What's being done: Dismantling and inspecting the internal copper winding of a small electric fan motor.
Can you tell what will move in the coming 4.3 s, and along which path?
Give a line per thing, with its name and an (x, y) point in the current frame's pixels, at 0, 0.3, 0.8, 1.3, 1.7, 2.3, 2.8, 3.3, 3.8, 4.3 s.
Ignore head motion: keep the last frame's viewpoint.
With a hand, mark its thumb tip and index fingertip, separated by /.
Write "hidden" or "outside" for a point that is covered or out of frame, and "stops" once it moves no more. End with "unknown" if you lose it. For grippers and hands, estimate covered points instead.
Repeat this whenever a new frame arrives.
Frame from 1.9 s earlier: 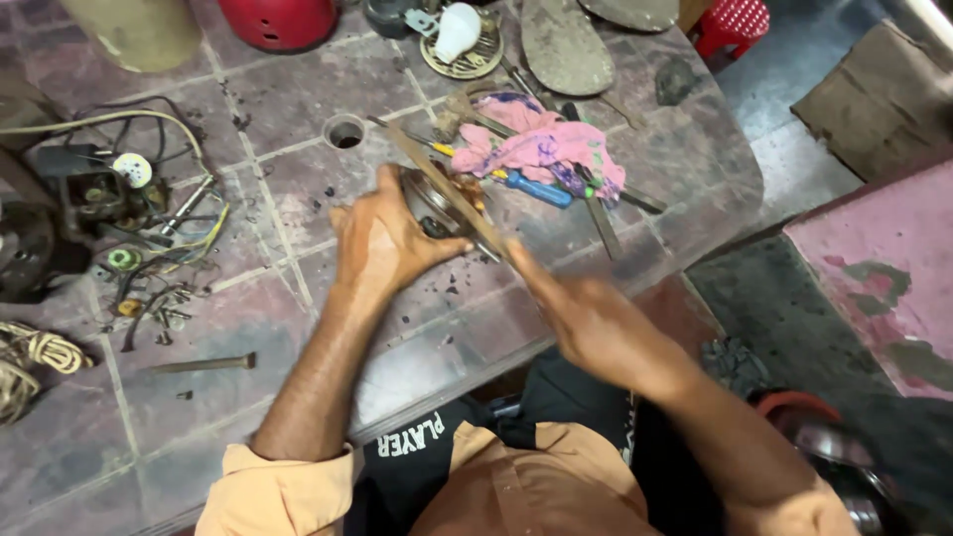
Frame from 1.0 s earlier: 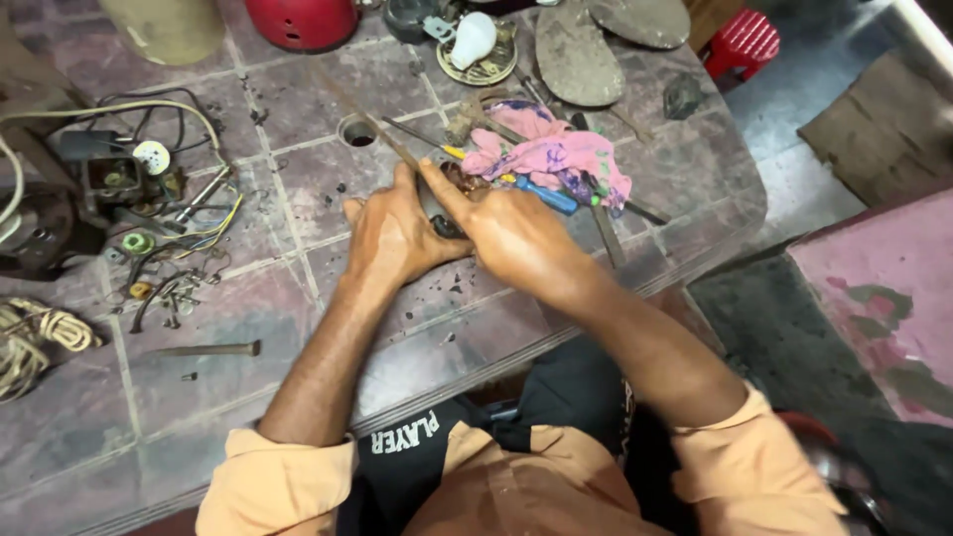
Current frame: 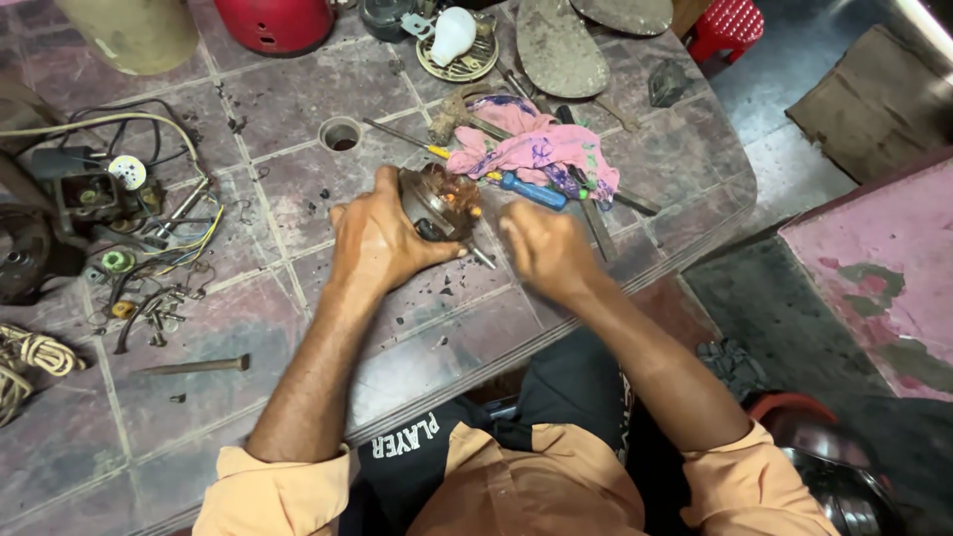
rusty hand saw blade: (469, 176) (476, 125) (420, 162) (575, 110) (424, 163) (392, 139) (426, 177) (573, 92) (337, 166) (441, 80)
left hand: (461, 252)/(396, 186) (458, 255)/(394, 181) (460, 252)/(397, 189) (460, 258)/(397, 187) (460, 254)/(394, 182) (469, 252)/(394, 165) (461, 252)/(393, 189) stops
right hand: (508, 221)/(513, 218) (548, 227)/(542, 228) (492, 257)/(497, 255) (584, 221)/(576, 225) (498, 260)/(507, 258) (472, 239)/(488, 241) (494, 260)/(505, 256) (550, 175)/(541, 168) (461, 209)/(451, 171) (460, 191)/(460, 181)

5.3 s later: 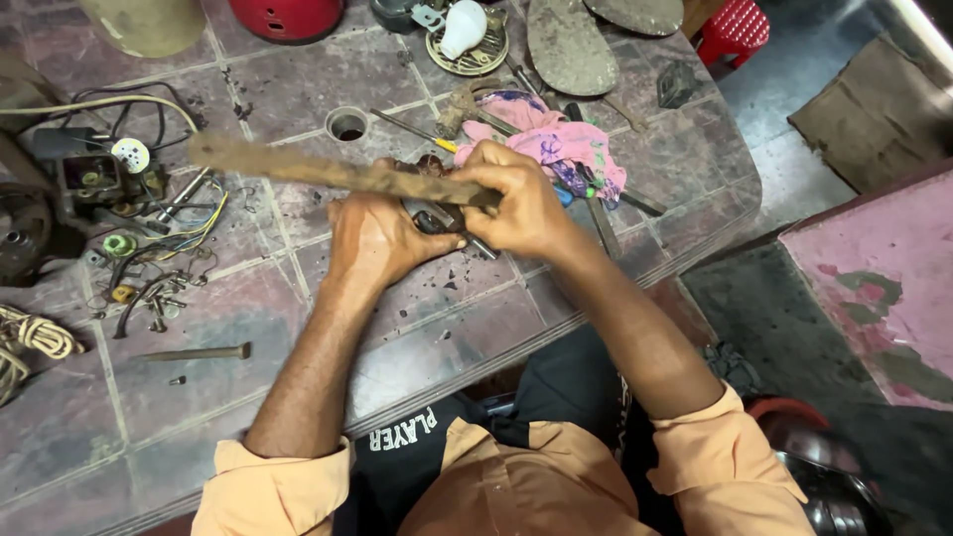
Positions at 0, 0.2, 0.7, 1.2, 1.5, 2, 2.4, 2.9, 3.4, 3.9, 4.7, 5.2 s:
rusty hand saw blade: (343, 174) (329, 183) (465, 68) (442, 129) (421, 166) (463, 205) (385, 140) (447, 191) (378, 136) (418, 170) (400, 152) (378, 132)
left hand: (456, 246)/(431, 189) (460, 244)/(417, 184) (457, 246)/(390, 170) (466, 251)/(391, 156) (465, 246)/(394, 164) (463, 243)/(391, 172) (464, 246)/(395, 179) (470, 250)/(404, 191) (457, 248)/(393, 183) (456, 244)/(386, 181) stops
right hand: (472, 206)/(453, 178) (465, 207)/(454, 183) (490, 171)/(493, 162) (517, 241)/(514, 225) (503, 252)/(513, 249) (540, 294)/(550, 286) (472, 217)/(478, 204) (527, 284)/(531, 276) (476, 228)/(479, 211) (505, 247)/(513, 242) (494, 242)/(501, 234) (470, 221)/(482, 217)

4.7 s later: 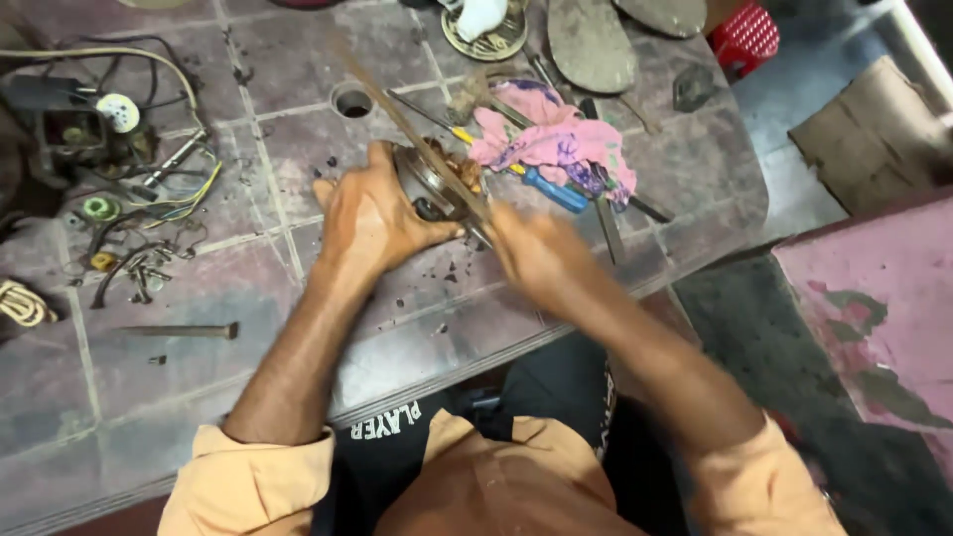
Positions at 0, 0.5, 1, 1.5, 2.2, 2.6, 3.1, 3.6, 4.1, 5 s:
rusty hand saw blade: (410, 131) (388, 107) (398, 111) (404, 123) (452, 132) (432, 161) (422, 138) (386, 112) (415, 133) (497, 231)
right hand: (499, 235)/(506, 227) (476, 211)/(488, 207) (482, 211)/(488, 202) (496, 227)/(504, 220) (532, 251)/(535, 240) (508, 257)/(517, 248) (494, 241)/(505, 241) (479, 218)/(489, 214) (498, 240)/(502, 226) (551, 316)/(555, 301)

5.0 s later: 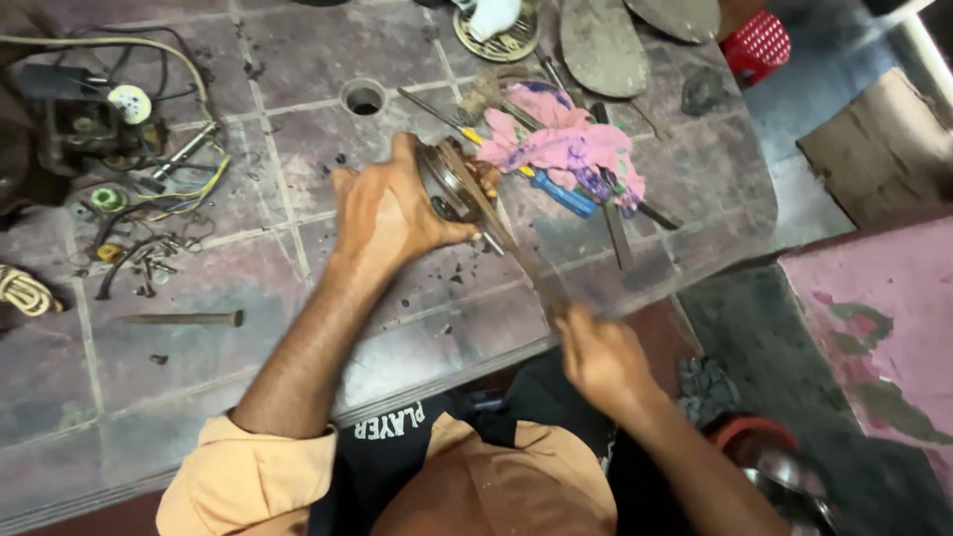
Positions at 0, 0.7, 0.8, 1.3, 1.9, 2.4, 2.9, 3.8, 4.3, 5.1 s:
rusty hand saw blade: (500, 228) (477, 191) (414, 116) (456, 171) (551, 125) (438, 140) (403, 102) (480, 109) (443, 132) (496, 211)
left hand: (473, 227)/(407, 148) (470, 230)/(407, 150) (473, 230)/(408, 147) (472, 244)/(410, 157) (473, 232)/(405, 129) (477, 234)/(403, 129) (471, 220)/(406, 149) stops
right hand: (552, 313)/(557, 299) (543, 285)/(548, 271) (504, 230)/(512, 221) (522, 263)/(529, 253) (584, 256)/(589, 222) (527, 255)/(507, 191) (490, 218)/(448, 139) (537, 231)/(535, 162) (518, 233)/(531, 230) (568, 296)/(571, 289)

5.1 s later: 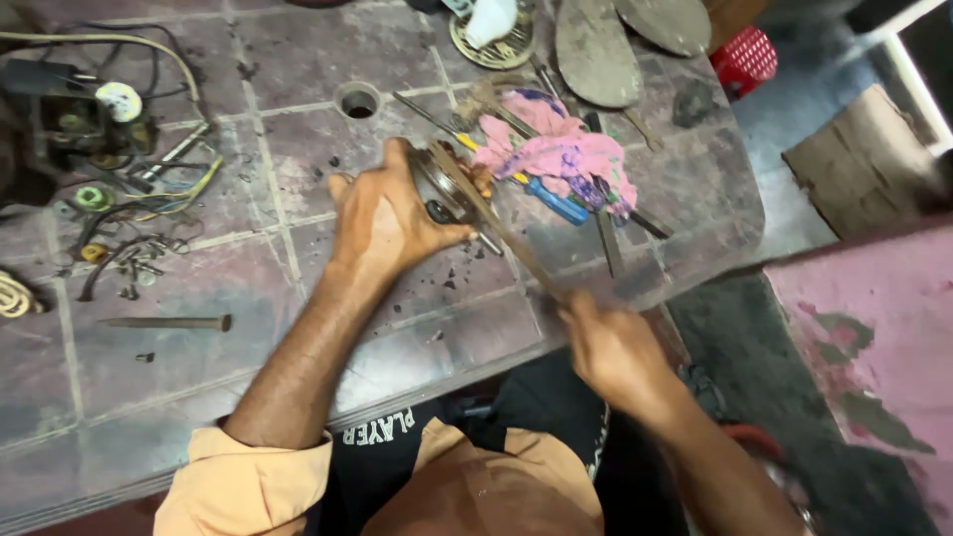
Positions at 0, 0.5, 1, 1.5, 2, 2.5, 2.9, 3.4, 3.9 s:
rusty hand saw blade: (494, 223) (452, 164) (428, 142) (412, 108) (532, 44) (543, 29) (563, 14) outside outside
fan motor with copper winding: (450, 186) (454, 182) (449, 187) (459, 182) (448, 179) (453, 163) (451, 167) (449, 184) (452, 194)
left hand: (473, 232)/(404, 157) (474, 232)/(404, 153) (468, 235)/(401, 151) (475, 229)/(401, 151) (466, 235)/(399, 137) (467, 221)/(404, 114) (462, 223)/(401, 116) (460, 238)/(397, 128) (464, 249)/(400, 142)
right hand: (565, 310)/(568, 303) (520, 264)/(527, 253) (501, 235)/(512, 229) (490, 204)/(493, 184) (524, 98)/(515, 94) (523, 101)/(527, 87) (530, 95)/(532, 87) (551, 90)/(552, 88) (559, 103)/(560, 108)

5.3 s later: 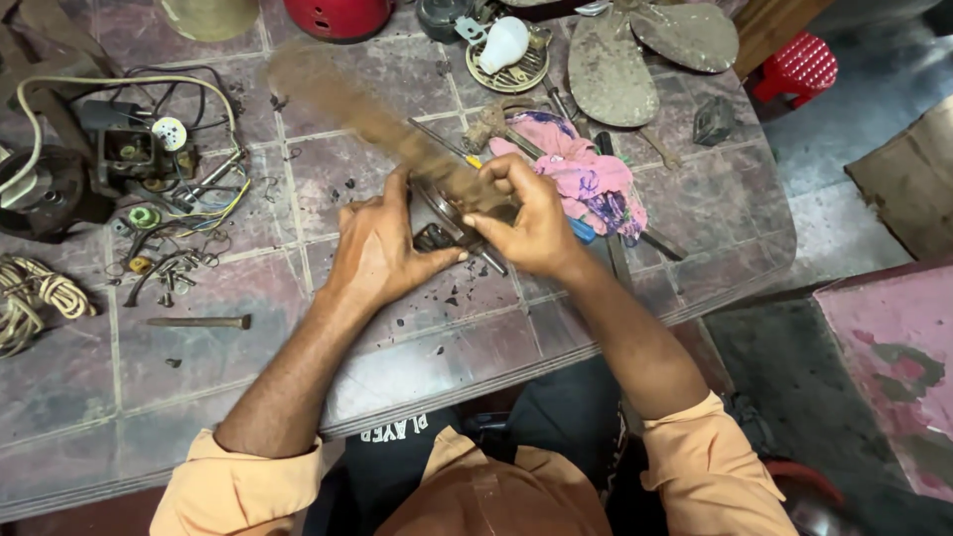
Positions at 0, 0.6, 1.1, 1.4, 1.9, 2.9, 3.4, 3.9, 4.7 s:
rusty hand saw blade: (387, 130) (551, 85) (398, 145) (378, 221) (503, 83) (466, 89) (430, 94) (401, 211) (616, 97)
right hand: (468, 213)/(482, 180) (498, 189)/(512, 141) (475, 223)/(486, 188) (481, 217)/(479, 202) (476, 189)/(491, 162) (478, 210)/(479, 177) (475, 206)/(487, 186) (482, 208)/(489, 196) (586, 165)/(575, 164)

